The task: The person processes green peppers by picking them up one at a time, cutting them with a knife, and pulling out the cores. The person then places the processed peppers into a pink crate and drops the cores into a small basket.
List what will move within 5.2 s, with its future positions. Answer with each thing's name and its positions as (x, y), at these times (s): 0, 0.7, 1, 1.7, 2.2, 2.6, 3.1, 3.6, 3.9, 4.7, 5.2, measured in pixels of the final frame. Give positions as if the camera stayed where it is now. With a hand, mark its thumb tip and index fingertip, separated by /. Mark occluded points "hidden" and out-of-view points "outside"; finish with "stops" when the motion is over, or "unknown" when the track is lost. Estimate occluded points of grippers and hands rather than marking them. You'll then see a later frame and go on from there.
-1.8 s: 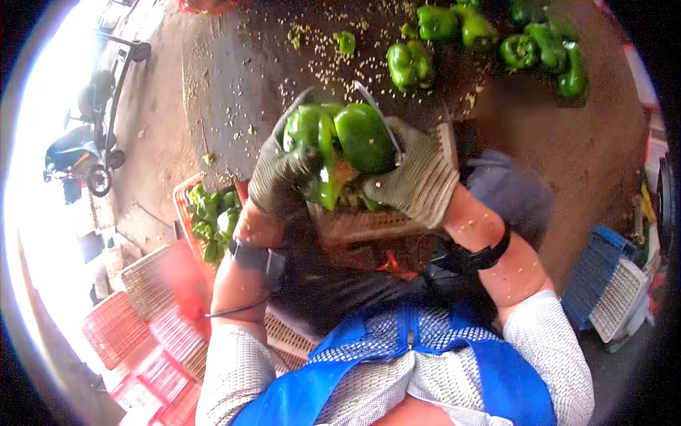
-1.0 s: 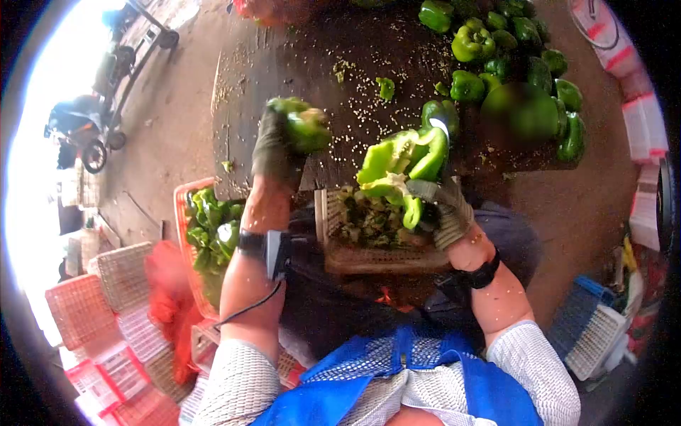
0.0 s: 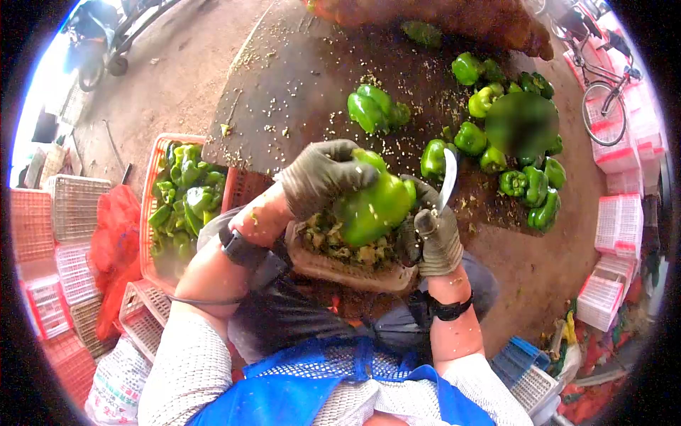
curved knife: (447, 183) (444, 175) (366, 212) hidden hidden (378, 223) (365, 217) (341, 213) (334, 209) (449, 194) (442, 183)
green pepper half: (376, 202) (379, 173) (352, 201) (177, 257) (307, 236) (148, 220) (142, 189) hidden hidden hidden hidden
green pepper half with core: (370, 109) (370, 109) (370, 109) (370, 109) (370, 109) (370, 109) (370, 109) (370, 109) (370, 109) (386, 103) (387, 174)
left hand: (376, 172)/(373, 165) (372, 188)/(380, 172) (343, 224)/(336, 212) (173, 292)/(171, 251) (270, 261)/(287, 246) (164, 251)/(151, 231) (130, 193)/(142, 189) (171, 157)/(161, 146) (173, 137)/(167, 132) (409, 116)/(406, 91) (391, 188)/(386, 159)
right hand: (412, 209)/(402, 183) (389, 201)/(401, 179) (357, 234)/(364, 221) (333, 255)/(333, 254) (321, 265)/(319, 260) (346, 248)/(343, 236) (343, 239)/(346, 240) (323, 234)/(327, 234) (321, 229)/(323, 232) (421, 207)/(419, 189) (400, 206)/(417, 172)

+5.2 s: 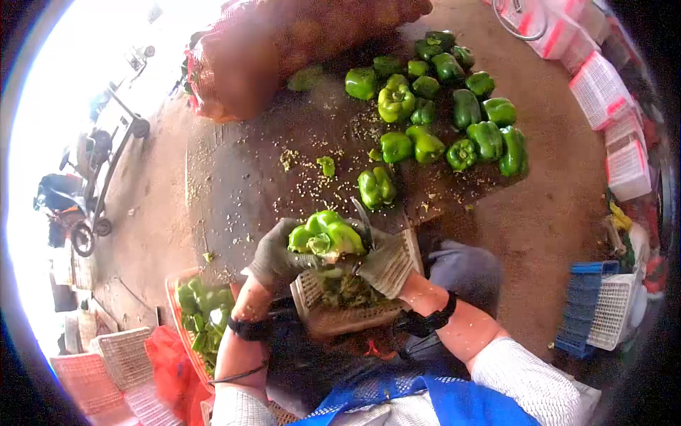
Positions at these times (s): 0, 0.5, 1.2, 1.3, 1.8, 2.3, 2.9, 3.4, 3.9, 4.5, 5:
curved knife: (364, 222) (359, 225) (351, 231) (353, 230) (338, 239) (375, 217) (414, 207) (413, 201) (396, 209) (375, 232) (336, 251)
green pepper half with core: (326, 236) (313, 243) (337, 252) (335, 253) (345, 268) (320, 301) hidden hidden (257, 327) (179, 372) (173, 301)
left hand: (322, 253)/(315, 226) (276, 244)/(308, 224) (340, 276)/(335, 238) (341, 276)/(336, 238) (330, 303)/(332, 263) (277, 185)/(278, 181) (363, 287)/(370, 277) (347, 281)/(349, 272) (254, 348)/(255, 339) (183, 373)/(179, 365) (176, 298)/(180, 306)
right hand: (336, 263)/(338, 225) (339, 258)/(330, 223) (324, 286)/(335, 220) (325, 287)/(335, 218) (320, 302)/(322, 236) (349, 244)/(345, 229) (382, 227)/(377, 212) (385, 224)/(380, 210) (375, 244)/(371, 231) (356, 252)/(357, 244) (322, 273)/(322, 263)

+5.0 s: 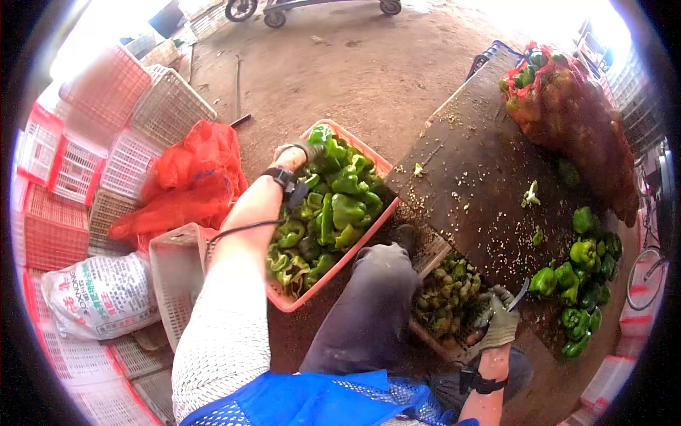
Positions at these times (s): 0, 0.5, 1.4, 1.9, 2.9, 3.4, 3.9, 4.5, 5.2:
curved knife: (518, 296) (499, 241) (560, 340) (548, 335) (553, 341) (564, 343) (569, 317) (534, 297) (492, 291)
large light green pepper: (583, 253) (583, 253) (583, 253) (583, 253) (576, 255) (559, 317) (558, 292) (544, 276) (549, 276)
left hand: (324, 146)/(312, 153) (339, 142)/(333, 130) (575, 248)/(584, 245) (597, 248)/(600, 236) (577, 263)/(586, 257) (583, 291)/(569, 305) (564, 311)/(564, 262) (548, 301)/(548, 251) (567, 276)/(558, 243)
right hand: (493, 296)/(495, 289) (478, 248)/(476, 239) (552, 338)/(552, 328) (543, 339)/(548, 328) (551, 345)/(550, 335) (556, 339)/(561, 326) (556, 322)/(572, 299) (521, 315)/(519, 309) (480, 300)/(476, 292)

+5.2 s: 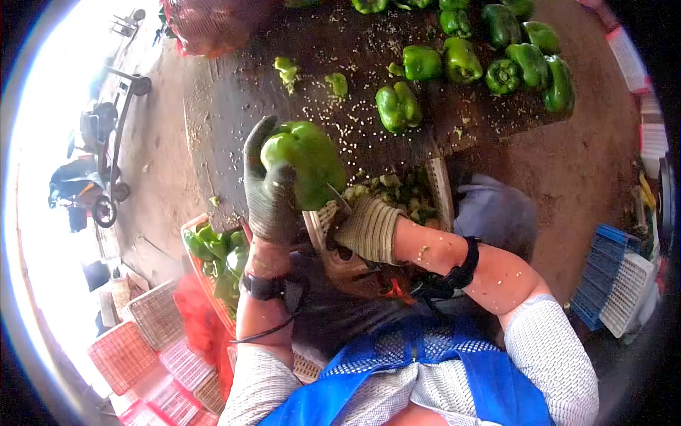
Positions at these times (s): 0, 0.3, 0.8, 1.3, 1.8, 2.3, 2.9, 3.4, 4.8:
curved knife: (340, 200) (330, 192) (363, 150) (344, 133) (361, 121) (386, 127) (394, 110) (347, 157) (387, 139)
large light green pepper: (304, 163) (302, 154) (285, 175) (326, 188) (336, 161) (318, 151) (170, 223) (188, 284) hidden
light green pepper piece: hidden hidden hidden hidden hidden (361, 186) (379, 158) (347, 193) (374, 173)
left hand: (285, 159)/(273, 122) (261, 142)/(284, 131) (249, 147)/(282, 145) (352, 219)/(302, 146) (307, 166)/(320, 132) (282, 131)/(329, 134) (141, 241)/(160, 209) (185, 280)/(185, 281) (369, 214)/(362, 167)
right hand: (331, 229)/(327, 223) (325, 224)/(327, 218) (334, 198)/(333, 149) (336, 241)/(333, 143) (347, 191)/(341, 134) (357, 195)/(354, 139) (393, 160)/(378, 143) (352, 191)/(346, 183) (367, 196)/(360, 136)

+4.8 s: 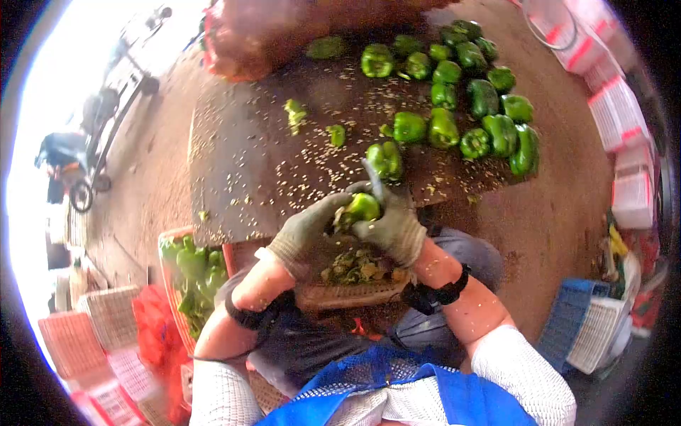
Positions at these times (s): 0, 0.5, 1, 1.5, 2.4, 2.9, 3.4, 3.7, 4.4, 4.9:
curved knife: (375, 183) (344, 187) (349, 206) (359, 190) (338, 211) (336, 211) (330, 188) (405, 199) (454, 163) (367, 205)
light green pepper piece: (361, 209) (343, 221) (346, 228) (348, 220) (207, 199) (193, 253) hidden hidden hidden hidden
small green pepper: (385, 161) (385, 161) (385, 161) (385, 161) (385, 161) (385, 161) (385, 161) (385, 161) (387, 149) (307, 187)
left hand: (353, 241)/(353, 202) (347, 249)/(351, 218) (336, 226)/(355, 233) (324, 287)/(339, 264) (219, 237)/(205, 219) (205, 255)/(197, 245) (206, 246)/(204, 236) (203, 256)/(196, 246) (421, 152)/(418, 151) (327, 204)/(304, 157)
right hand: (353, 226)/(353, 179) (330, 241)/(334, 196) (329, 256)/(326, 209) (334, 239)/(329, 201) (334, 216)/(318, 206) (323, 217)/(317, 215) (304, 209)/(305, 206) (371, 224)/(365, 212) (427, 176)/(424, 167) (349, 243)/(341, 232)

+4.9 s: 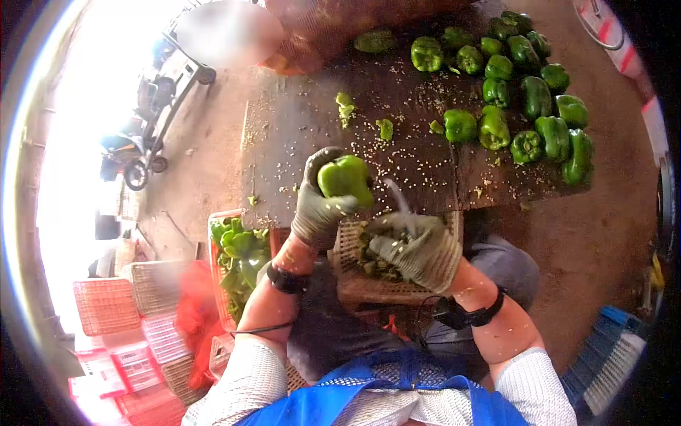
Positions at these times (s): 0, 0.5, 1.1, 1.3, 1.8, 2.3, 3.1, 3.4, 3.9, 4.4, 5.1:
curved knife: (400, 204) (374, 210) (399, 194) (408, 189) (377, 189) (363, 196) (413, 169) (399, 183) (377, 182) (386, 195) (395, 191)
small green pepper: (346, 181) (363, 207) (317, 164) (347, 198) (370, 219) (362, 211) (233, 191) (212, 269) hidden hidden hidden
small green pepper piece: hidden hidden hidden hidden hidden hidden (392, 197) (387, 212) (371, 207) (380, 220) (390, 214)
left hand: (357, 200)/(342, 152) (373, 223)/(356, 175) (293, 155)/(323, 158) (322, 165)/(346, 176) (362, 224)/(361, 189) (351, 175)/(373, 174) (195, 193)/(218, 174) (218, 266)/(206, 261) (264, 255)/(253, 238) (214, 252)/(213, 244) (377, 249)/(383, 224)
right hand: (377, 241)/(372, 229) (348, 244)/(343, 230) (353, 252)/(357, 236) (365, 225)/(380, 186) (349, 236)/(361, 186) (363, 219)/(370, 183) (382, 207)/(390, 169) (377, 219)/(383, 179) (360, 209)/(370, 182) (373, 221)/(374, 199) (365, 237)/(377, 188)

